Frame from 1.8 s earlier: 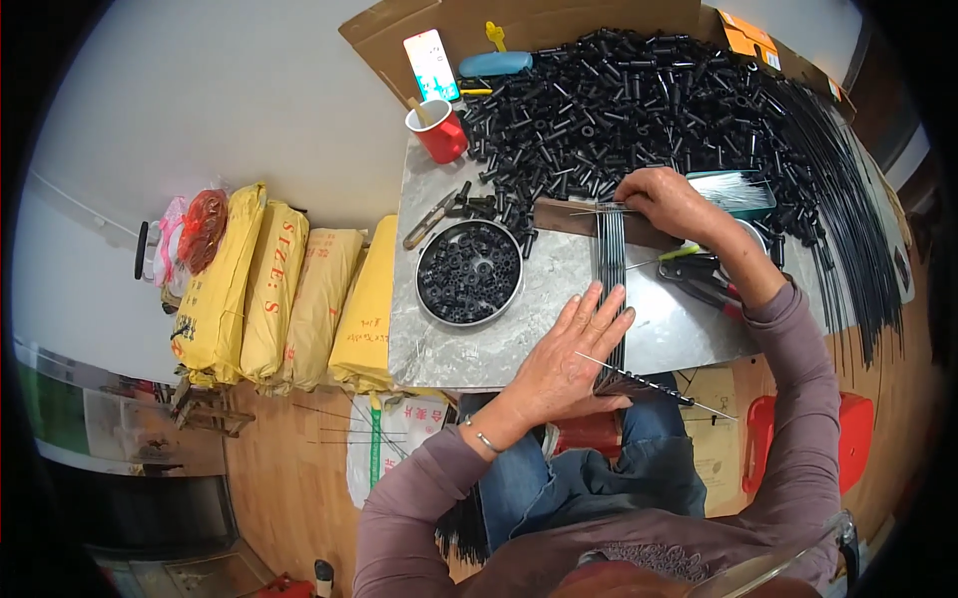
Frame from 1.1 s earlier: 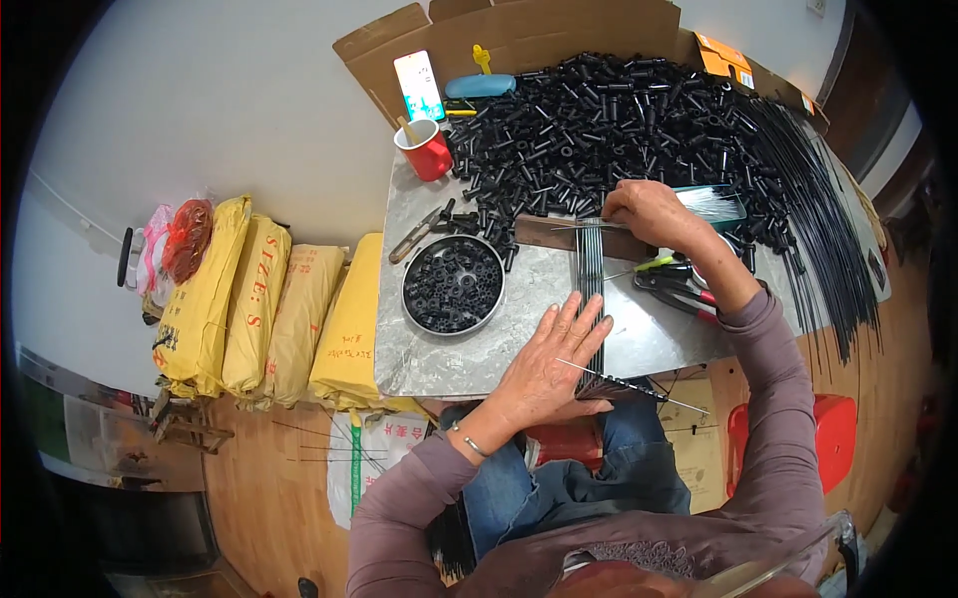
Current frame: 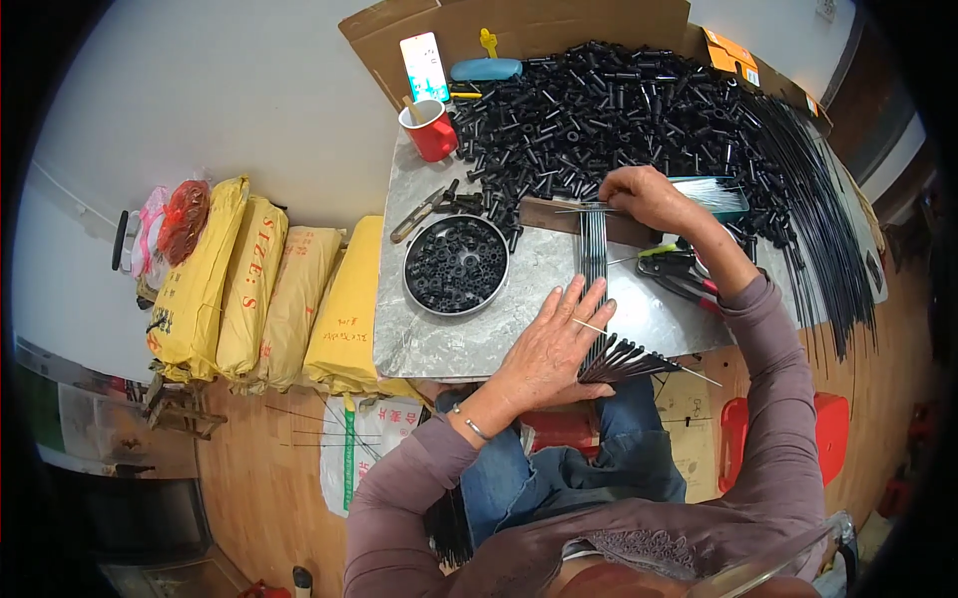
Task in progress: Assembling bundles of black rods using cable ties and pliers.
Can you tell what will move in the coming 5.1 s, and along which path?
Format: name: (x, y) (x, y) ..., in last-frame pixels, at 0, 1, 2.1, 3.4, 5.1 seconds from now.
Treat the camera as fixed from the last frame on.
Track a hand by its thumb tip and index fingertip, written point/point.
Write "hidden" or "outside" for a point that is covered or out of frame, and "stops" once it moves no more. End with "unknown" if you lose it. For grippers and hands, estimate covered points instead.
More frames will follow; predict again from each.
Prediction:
bundle of black rods: hidden (582, 311) (408, 383) (528, 446) (543, 547)
thin silver wire: (578, 206) hidden hidden hidden (567, 493)
right hand: (616, 201)/(607, 196) (713, 251)/(702, 220) (507, 444)/(486, 445) outside (587, 499)/(576, 493)

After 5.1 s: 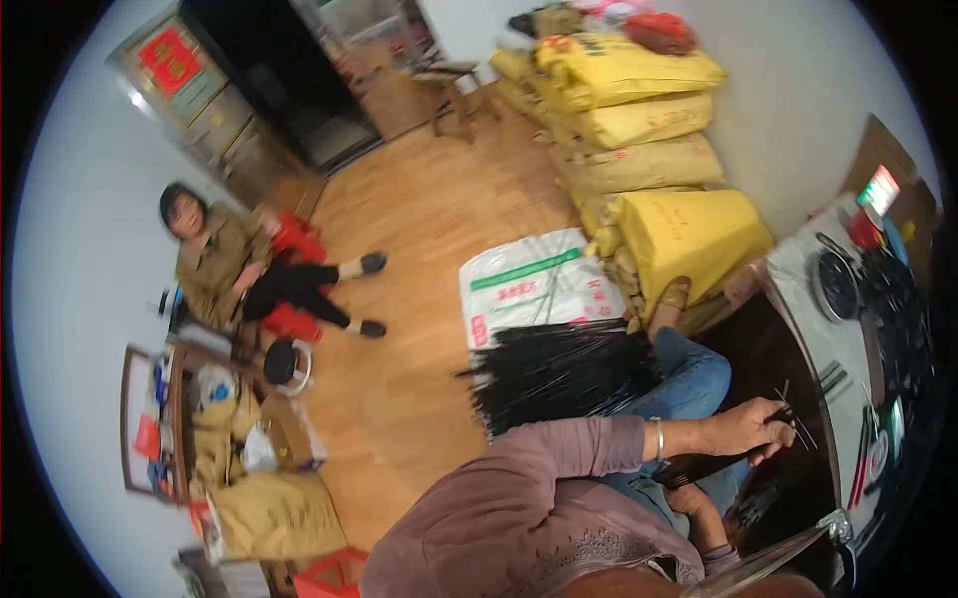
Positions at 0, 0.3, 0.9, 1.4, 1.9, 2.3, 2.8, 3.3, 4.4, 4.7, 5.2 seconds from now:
bundle of black rods: (716, 456) (738, 455) (708, 466) (713, 460) (717, 476) (721, 471) (719, 475) (722, 475) (708, 486) (712, 476) (709, 478)
thin silver wire: (801, 423) (792, 414) (785, 399) (778, 387) (780, 408) (784, 405) (779, 404) (782, 410) (776, 423) (780, 414) (777, 423)
left hand: (790, 432)/(781, 440) (787, 428)/(777, 439) (782, 407)/(782, 406) (772, 393)/(773, 392) (774, 414)/(779, 412) (773, 411)/(777, 409) (772, 414)/(774, 406) (769, 411)/(776, 405) (765, 415)/(761, 412) stops
right hand: (655, 491)/(652, 479) (895, 373)/(881, 329) unknown

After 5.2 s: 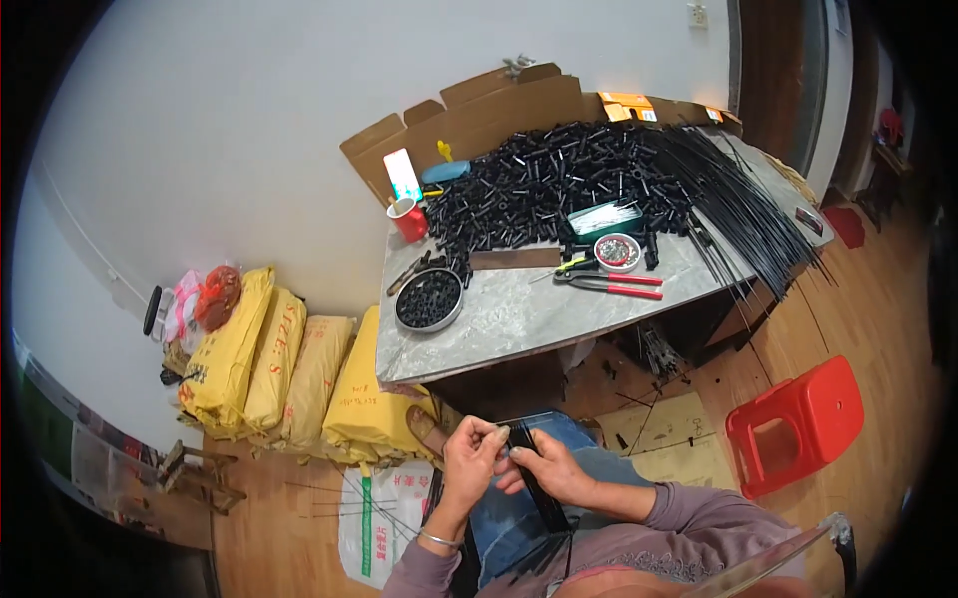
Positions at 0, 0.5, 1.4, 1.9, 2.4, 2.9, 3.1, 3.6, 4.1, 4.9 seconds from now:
bundle of black rods: (545, 501) (550, 477) (585, 417) (579, 431) (558, 478) (543, 496) (545, 494) stops
black plastic sleeve: hidden hidden hidden (538, 220) (507, 420) (503, 423) stops
black plastic sleeve: hidden hidden hidden hidden (493, 421) (468, 433) (467, 428) (468, 425) (463, 415) (469, 414)
thin silver wire: (521, 420) (532, 400) (570, 375) (561, 373) (527, 400) (517, 413) (517, 409) (517, 405) stops
left hand: (502, 430)/(497, 435) (507, 409)/(510, 405) (544, 175)/(539, 177) (556, 199)/(548, 210) (498, 397)/(507, 398) (478, 410)/(486, 399) (480, 405)/(483, 394) (484, 403)/(482, 394) (488, 402)/(481, 395) (491, 397)/(490, 388)
right hand: (515, 448)/(506, 446) (524, 432)/(516, 434) (562, 392)/(556, 395) (558, 397)/(551, 403) (524, 428)/(515, 436) (515, 443)/(507, 447) (516, 440)/(505, 440) (516, 435)/(505, 439) (515, 437)/(506, 443) (523, 433)/(513, 438)

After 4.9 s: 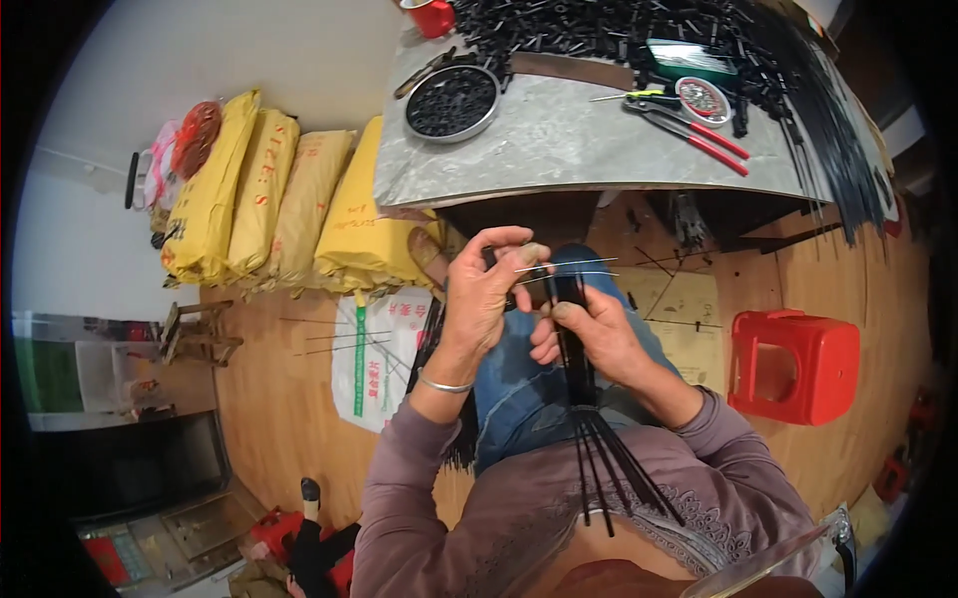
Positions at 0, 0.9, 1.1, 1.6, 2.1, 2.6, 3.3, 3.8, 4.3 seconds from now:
black plastic sleeve: (536, 292) hidden hidden hidden hidden hidden hidden hidden (522, 262)
black plastic sleeve: (493, 266) (489, 279) (489, 277) (489, 274) (488, 273) (484, 273) (482, 276) (482, 280) (489, 296)
left hand: (526, 248)/(524, 234) (512, 248)/(511, 237) (512, 243)/(510, 235) (517, 243)/(511, 237) (518, 244)/(513, 237) (510, 240)/(505, 238) (511, 246)/(504, 242) (511, 246)/(507, 245) (533, 290)/(525, 270)

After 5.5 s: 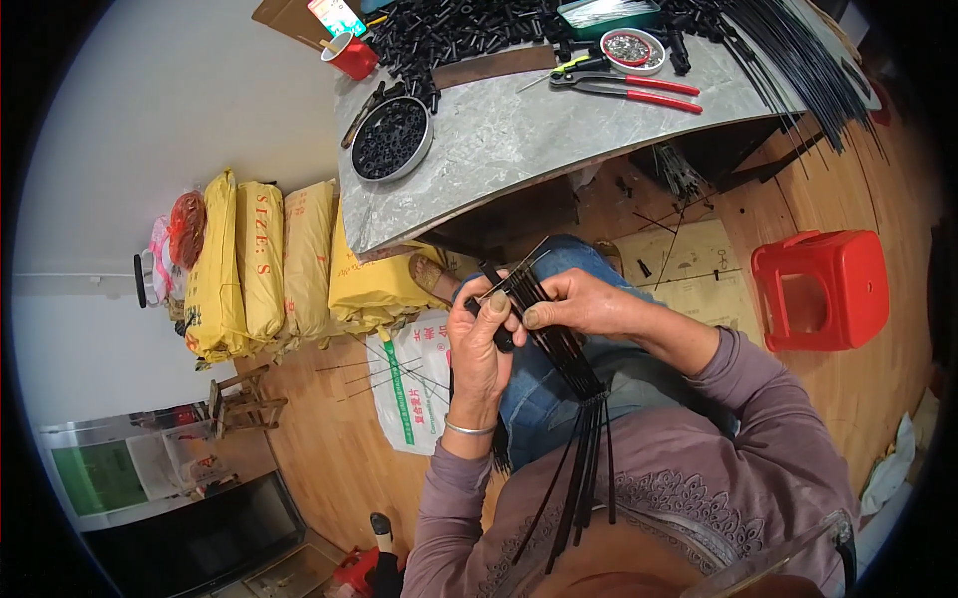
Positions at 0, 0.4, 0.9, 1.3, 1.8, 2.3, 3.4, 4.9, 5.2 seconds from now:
black plastic sleeve: (491, 324) (491, 327) (495, 331) (497, 332) (495, 330) (497, 332) (484, 245) stops
left hand: (500, 294)/(499, 275) (500, 297)/(498, 278) (495, 301)/(492, 280) (499, 302)/(497, 278) (497, 297)/(498, 278) (499, 303)/(500, 287) (486, 237)/(499, 212) (484, 235)/(495, 211) (477, 239)/(489, 214)
right hand: (525, 317)/(523, 325) (520, 314)/(522, 326) (520, 320)/(523, 332) (520, 320)/(523, 332) (519, 315)/(527, 328) (518, 323)/(527, 336) (514, 307)/(509, 286) (513, 297)/(511, 286) (513, 297)/(513, 286)

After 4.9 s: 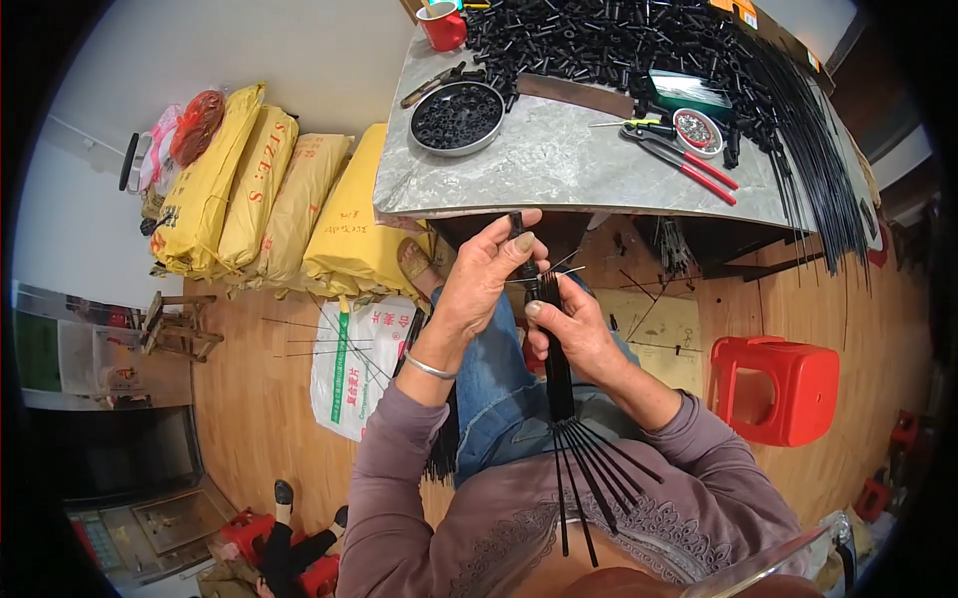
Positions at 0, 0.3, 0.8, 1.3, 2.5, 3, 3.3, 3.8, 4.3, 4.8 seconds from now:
bundle of black rods: (560, 389) (558, 388) (554, 387) (555, 388) (564, 388) (566, 388) (567, 382) (545, 341) (542, 339) (536, 341)
black plastic sleeve: (533, 287) (533, 287) (530, 288) (532, 288) (521, 292) (530, 290) (556, 270) (547, 254) (528, 275) (515, 279)
black plastic sleeve: (521, 241) (522, 243) (520, 240) (520, 243) (513, 254) (520, 248) (554, 230) (544, 208) (521, 229) (506, 234)
thin silver wire: (548, 274) (545, 272) (542, 272) (544, 274) (536, 283) (546, 276) (574, 261) (571, 244) (552, 261) (538, 267)
left hand: (531, 237)/(541, 220) (523, 239)/(535, 221) (527, 236)/(530, 220) (523, 246)/(528, 234) (528, 304)/(522, 274) (533, 301)/(532, 266) (555, 394)/(580, 324) (559, 253)/(550, 228) (537, 276)/(524, 251) (529, 279)/(520, 257)
right hand: (532, 303)/(530, 293) (532, 304)/(532, 293) (531, 304)/(531, 295) (531, 306)/(532, 297) (531, 319)/(537, 324) (539, 305)/(521, 295) (554, 283)/(545, 277) (542, 268)/(546, 239) (533, 292)/(552, 302) (519, 297)/(535, 305)

